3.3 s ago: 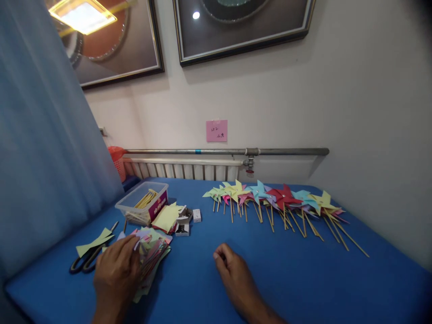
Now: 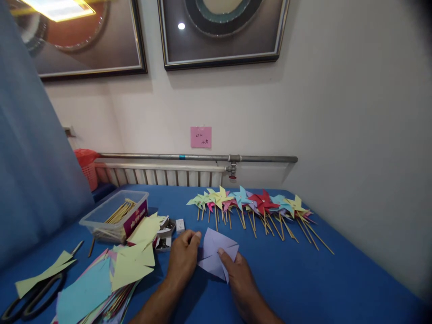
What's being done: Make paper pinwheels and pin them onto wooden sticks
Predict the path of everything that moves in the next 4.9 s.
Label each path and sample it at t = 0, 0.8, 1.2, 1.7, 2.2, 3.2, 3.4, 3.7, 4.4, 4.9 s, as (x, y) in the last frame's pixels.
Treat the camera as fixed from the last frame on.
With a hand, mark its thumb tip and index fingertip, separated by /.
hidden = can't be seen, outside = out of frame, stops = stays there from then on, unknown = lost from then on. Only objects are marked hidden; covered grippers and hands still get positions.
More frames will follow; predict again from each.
purple paper square: (217, 253) (218, 255) (211, 257) (210, 258) (211, 256) (213, 258) (213, 258) (215, 260) stops
left hand: (200, 232)/(196, 246) (209, 259)/(205, 260) unknown
right hand: (218, 247)/(213, 247) (213, 249)/(210, 249) (210, 251)/(207, 254) (210, 251)/(207, 253) (210, 251)/(206, 251) (211, 252)/(206, 254) (209, 252)/(207, 254) (210, 252)/(207, 255) (214, 248)/(209, 259) (210, 254)/(207, 256)

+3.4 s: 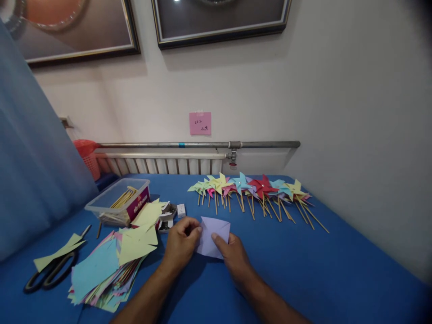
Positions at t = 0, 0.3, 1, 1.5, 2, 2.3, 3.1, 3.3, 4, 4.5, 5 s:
purple paper square: (213, 237) (214, 239) (214, 238) (214, 240) (214, 235) (212, 236) (210, 239) (210, 238) (208, 243) (206, 239) (202, 229)
left hand: (200, 227)/(200, 229) (200, 230)/(205, 235) (202, 232)/(208, 236) (202, 232)/(207, 237) (200, 232)/(205, 230) (209, 235)/(203, 237) (210, 235)/(201, 238) (210, 235)/(201, 238) (210, 242)/(209, 236) (206, 238)/(201, 230) (203, 229)/(203, 221)
right hand: (208, 231)/(206, 234) (209, 232)/(207, 235) (213, 228)/(209, 238) (210, 233)/(207, 235) (212, 232)/(209, 232) (209, 235)/(206, 236) (208, 235)/(206, 234) (208, 235)/(205, 233) (206, 239)/(202, 236) (209, 232)/(205, 232) (214, 231)/(208, 220)

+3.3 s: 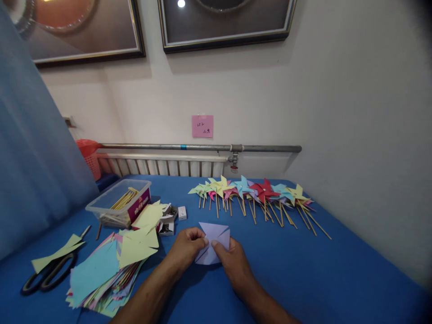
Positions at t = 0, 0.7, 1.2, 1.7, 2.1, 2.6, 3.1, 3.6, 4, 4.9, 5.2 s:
purple paper square: (212, 242) (210, 246) (208, 242) (205, 233) (208, 235) (214, 234) (213, 239) stops
left hand: (212, 239)/(203, 242) (212, 246)/(210, 240) (208, 242)/(203, 233) (206, 233)/(205, 224) (209, 233)/(206, 226) (210, 232)/(205, 230) (212, 244)/(208, 237) (211, 242)/(208, 234) (212, 241)/(209, 235) (214, 243)/(213, 235) (213, 245)/(212, 235)
right hand: (210, 239)/(207, 237) (208, 243)/(203, 240) (211, 235)/(207, 236) (217, 235)/(210, 223) (208, 239)/(204, 231) (213, 233)/(210, 231) (208, 239)/(208, 240) stops

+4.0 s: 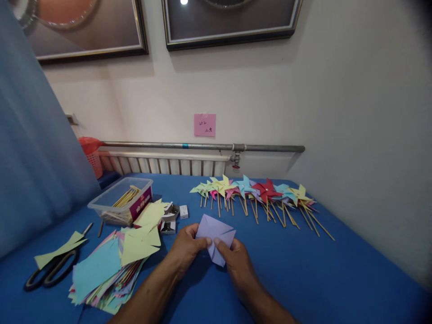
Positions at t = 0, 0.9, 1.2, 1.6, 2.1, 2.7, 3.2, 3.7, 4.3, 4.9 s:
left hand: (215, 240)/(212, 234) (217, 243)/(215, 234) (216, 245)/(214, 234) (212, 234)/(205, 234) (208, 237)/(213, 242) (209, 240)/(215, 244) (210, 240)/(214, 245) (210, 239)/(213, 247) stops

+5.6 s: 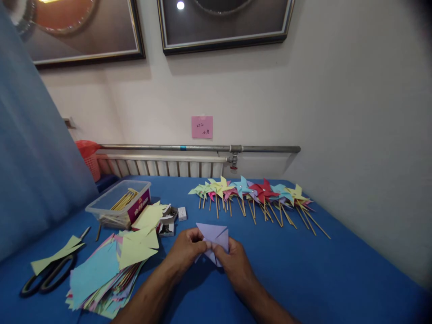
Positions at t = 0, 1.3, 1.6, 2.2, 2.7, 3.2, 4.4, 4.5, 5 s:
purple paper square: (213, 243) (210, 249) (210, 248) (203, 233) (211, 235) (214, 237) (215, 238) stops
left hand: (214, 244)/(209, 243) (205, 249)/(208, 230) (204, 251)/(209, 236) (203, 235)/(200, 225) (210, 236)/(206, 227) (212, 236)/(207, 230) (205, 231)/(202, 233) (204, 231)/(202, 233) (206, 236)/(208, 240)

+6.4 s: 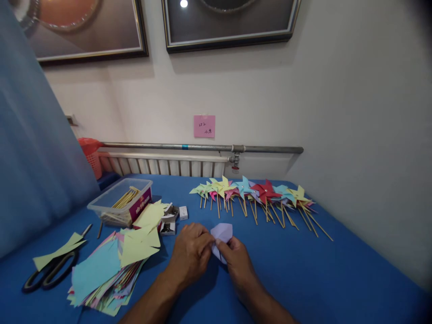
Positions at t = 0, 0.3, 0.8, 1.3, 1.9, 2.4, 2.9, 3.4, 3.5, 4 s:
purple paper square: (220, 240) (220, 240) (219, 239) (213, 240) (212, 242) (210, 244) (209, 248) (208, 248) (208, 247) (208, 238)
left hand: (207, 240)/(215, 244) (209, 239)/(212, 245) (206, 238)/(212, 243) (215, 242)/(208, 242) (212, 242)/(210, 228) (208, 245)/(207, 227) (202, 247)/(209, 231) (204, 253)/(212, 244) (203, 251)/(211, 242) (207, 238)/(205, 226)
right hand: (213, 236)/(211, 234) (214, 234)/(210, 234) (214, 236)/(212, 235) (213, 239)/(208, 234) (212, 241)/(206, 235) (211, 245)/(205, 239) (210, 249)/(205, 246) (209, 250)/(205, 249) (209, 247)/(206, 249) (208, 243)/(205, 231)

